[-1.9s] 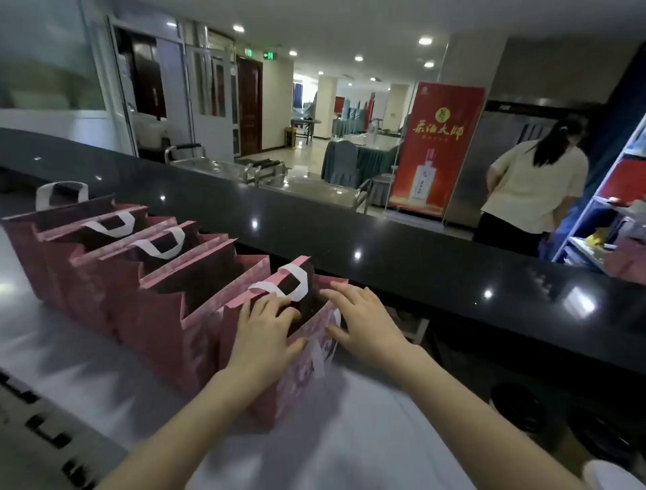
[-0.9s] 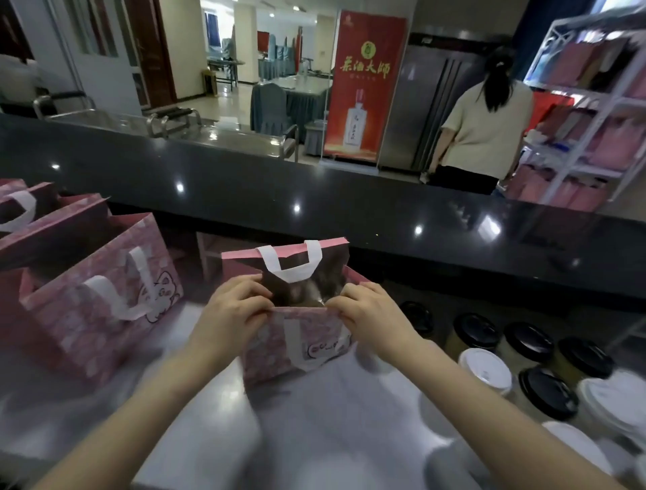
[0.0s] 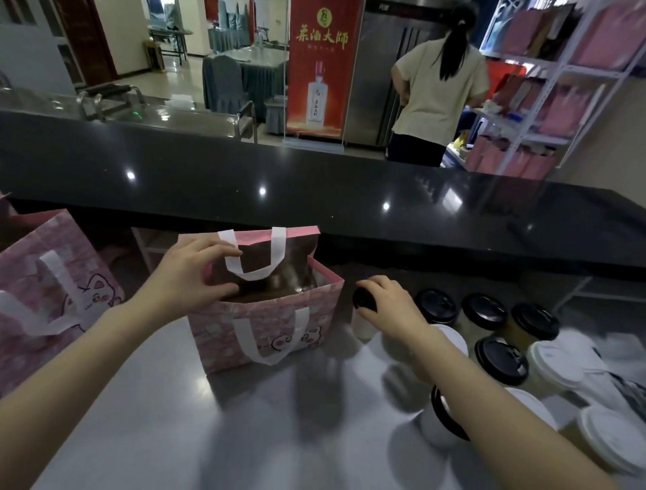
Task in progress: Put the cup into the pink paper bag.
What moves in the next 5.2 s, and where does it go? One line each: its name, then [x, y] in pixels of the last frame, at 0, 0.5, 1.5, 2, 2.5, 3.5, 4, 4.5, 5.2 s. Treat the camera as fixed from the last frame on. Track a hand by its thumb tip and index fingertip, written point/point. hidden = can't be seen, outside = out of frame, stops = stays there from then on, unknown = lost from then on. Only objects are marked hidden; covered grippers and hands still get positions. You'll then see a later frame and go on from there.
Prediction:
pink paper bag with white handles: [262, 303] [265, 302] [257, 308] [262, 324] [270, 316] [267, 317] [268, 316] [258, 306] [258, 305]
paper cup with black lid: [365, 311] [365, 308] [296, 325] [291, 337] [244, 322] [250, 341] [243, 331] [235, 329] [246, 338]
left hand: [236, 288]/[239, 251] [250, 326]/[253, 255] [249, 335]/[250, 259] [242, 372]/[250, 276] [243, 374]/[236, 270] [227, 357]/[241, 265] [228, 361]/[242, 261] [224, 347]/[237, 254] [228, 341]/[229, 252]
right hand: [359, 307]/[359, 279] [358, 320]/[361, 279] [292, 358]/[272, 300] [286, 370]/[269, 310] [247, 345]/[235, 290] [261, 359]/[239, 317] [255, 349]/[234, 307] [241, 336]/[223, 306] [255, 352]/[232, 315]

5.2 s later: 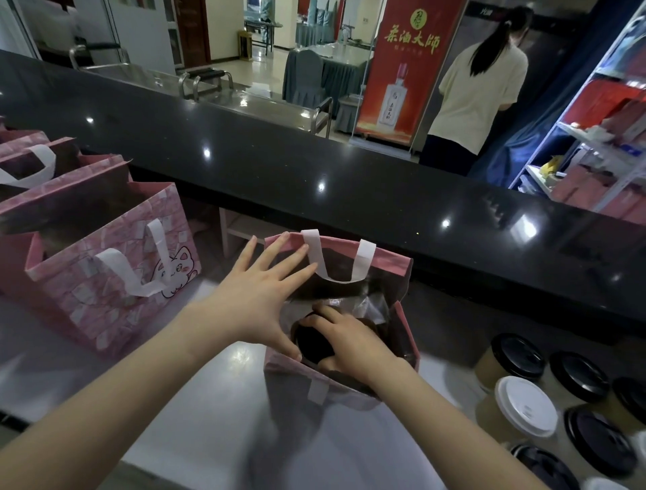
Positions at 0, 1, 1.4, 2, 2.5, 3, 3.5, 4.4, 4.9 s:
pink paper bag with white handles: [340, 316] [342, 320] [336, 321] [328, 318] [330, 320] [327, 323] [329, 327] [347, 330] [344, 326]
paper cup with black lid: [311, 341] [300, 337] [325, 341] stops
brown paper cup with white lid: [518, 410] [518, 410] [518, 410] [514, 411] [500, 398] [455, 331] [390, 363] [360, 337] [354, 331]
left hand: [305, 346]/[319, 254] [310, 362]/[334, 264] [346, 358]/[367, 277] [385, 390]/[378, 303] [383, 385]/[372, 300] [385, 395]/[367, 294] [331, 407]/[343, 296] [333, 395]/[340, 284] [342, 376]/[344, 278]
right hand: [319, 359]/[302, 316] [302, 357]/[289, 314] [374, 368]/[374, 364] [512, 402]/[538, 373] [492, 416]/[511, 371] [457, 382]/[474, 282] [392, 398]/[376, 330] [368, 363]/[357, 313] [355, 355]/[348, 305]

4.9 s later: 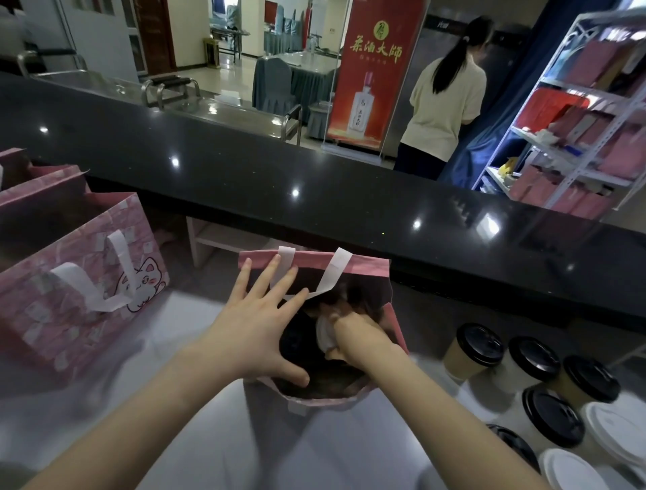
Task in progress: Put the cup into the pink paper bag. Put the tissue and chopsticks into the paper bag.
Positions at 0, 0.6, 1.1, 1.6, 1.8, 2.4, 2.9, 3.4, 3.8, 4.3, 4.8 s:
pink paper bag with white handles: [319, 328] [318, 321] [283, 305] hidden hidden hidden [309, 336] stops
white tissue: hidden hidden hidden [632, 419] [632, 419] [639, 417] outside [390, 280] [325, 292] [335, 323] [323, 312]
left hand: [312, 375]/[312, 280] [311, 318]/[310, 285] [394, 322]/[395, 314] outside outside outside/[645, 417] outside [409, 247]/[414, 239] [312, 266]/[316, 261] [334, 312]/[329, 296] [527, 320]/[532, 318]
right hand: [327, 355]/[320, 306] [391, 316]/[393, 313] [449, 338]/[449, 330] outside outside outside outside [438, 250]/[438, 244] [343, 261]/[339, 257] [346, 318]/[342, 292] [543, 334]/[536, 328]

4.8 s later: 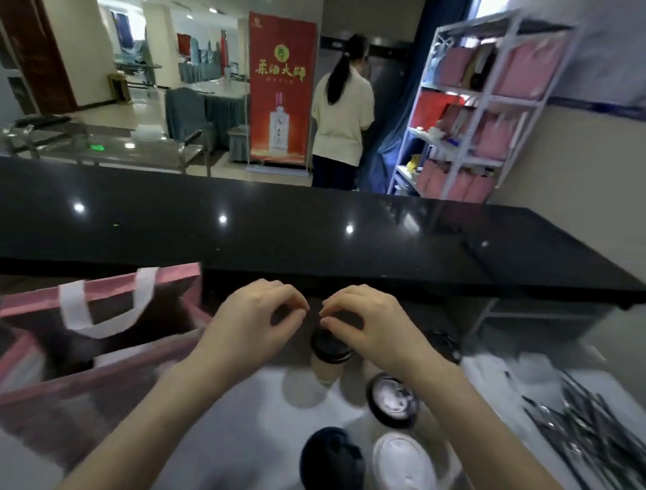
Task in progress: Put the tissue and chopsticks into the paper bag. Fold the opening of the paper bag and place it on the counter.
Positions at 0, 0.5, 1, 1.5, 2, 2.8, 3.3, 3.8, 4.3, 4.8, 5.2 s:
pink paper bag with white handles: [101, 364] [101, 364] [101, 364] [101, 364] [101, 364] [101, 364] [75, 368] [114, 350] [127, 348] [127, 361] [121, 368]
wrapped dark chopsticks: hidden hidden [620, 448] [624, 470] [613, 398] [116, 336] [96, 345] hidden hidden hidden hidden
left hand: [302, 313]/[307, 310] [589, 399]/[590, 400] [611, 447]/[615, 441] [603, 453]/[606, 443] [612, 379]/[612, 341] [88, 355]/[66, 316] outside [35, 339]/[28, 322] [44, 333]/[26, 276] [42, 329]/[38, 320] [21, 335]/[31, 326]
right hand: [323, 323]/[321, 319] [625, 423]/[616, 420] [616, 437]/outside outside outside [166, 332]/[152, 322] [150, 327]/[127, 327] [138, 300]/[123, 264] [166, 265]/[152, 266] [161, 293]/[152, 291] [192, 332]/[163, 299]

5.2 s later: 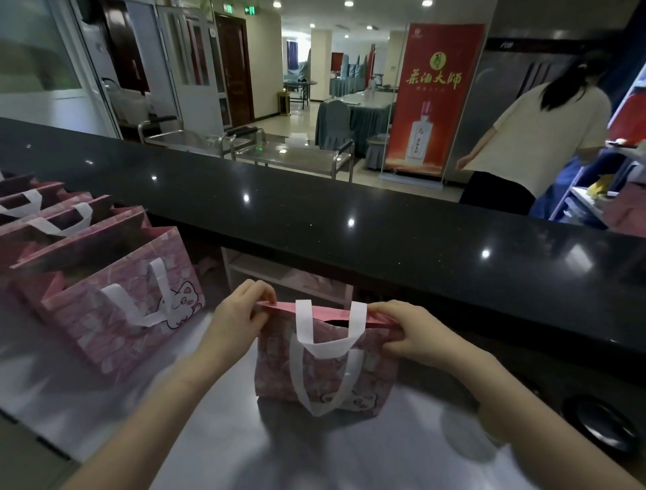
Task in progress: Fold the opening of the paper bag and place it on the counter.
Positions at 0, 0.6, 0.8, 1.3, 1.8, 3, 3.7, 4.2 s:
pink paper bag with white handles: [325, 359] [325, 366] [328, 365] [337, 360] [338, 357] [340, 371] [332, 377] [331, 377]
left hand: [264, 309]/[274, 304] [271, 312]/[276, 311] [270, 311]/[274, 310] [293, 309]/[285, 305] [295, 302]/[288, 305] [329, 319]/[328, 304] [335, 321]/[335, 321] [269, 332]/[268, 328]
right hand: [383, 345]/[360, 305] [378, 330]/[377, 324] [384, 333]/[384, 329] [395, 329]/[396, 326] [393, 318]/[393, 315] [357, 321]/[355, 307] [338, 331]/[339, 326] [395, 329]/[390, 325]

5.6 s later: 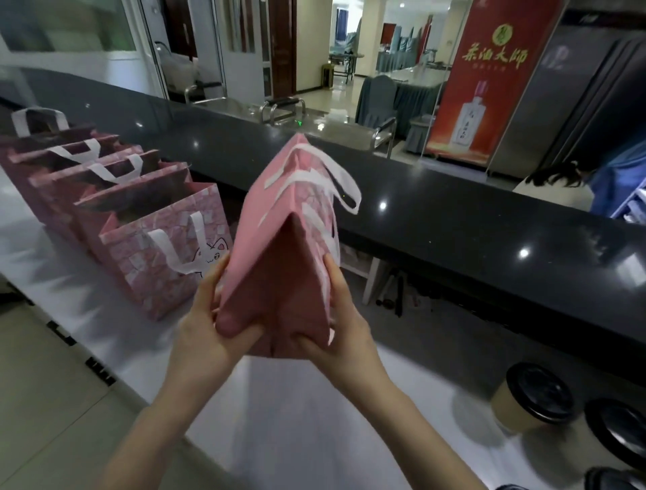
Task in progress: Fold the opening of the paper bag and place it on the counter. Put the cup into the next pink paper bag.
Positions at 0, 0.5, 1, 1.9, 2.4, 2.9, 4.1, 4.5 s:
pink paper bag with white handles: [283, 253] [458, 202] [522, 208] [517, 190] stops
pink paper bag with white handles: [161, 242] [161, 242] [161, 242] [161, 242] [167, 241] [232, 267] [383, 334] [378, 335]
left hand: [271, 328]/[234, 255] [432, 264]/[434, 184] [494, 248]/[500, 196] [229, 233]/[231, 222] [139, 248]/[140, 241] [189, 277]/[194, 270] [358, 281]/[359, 262] [360, 331]/[381, 279]
right hand: [297, 340]/[327, 256] [464, 268]/[533, 181] [529, 258]/[583, 199] [325, 243]/[319, 227] [192, 214]/[173, 192] [270, 269]/[265, 261] [502, 466]/[518, 429] outside/[508, 468]

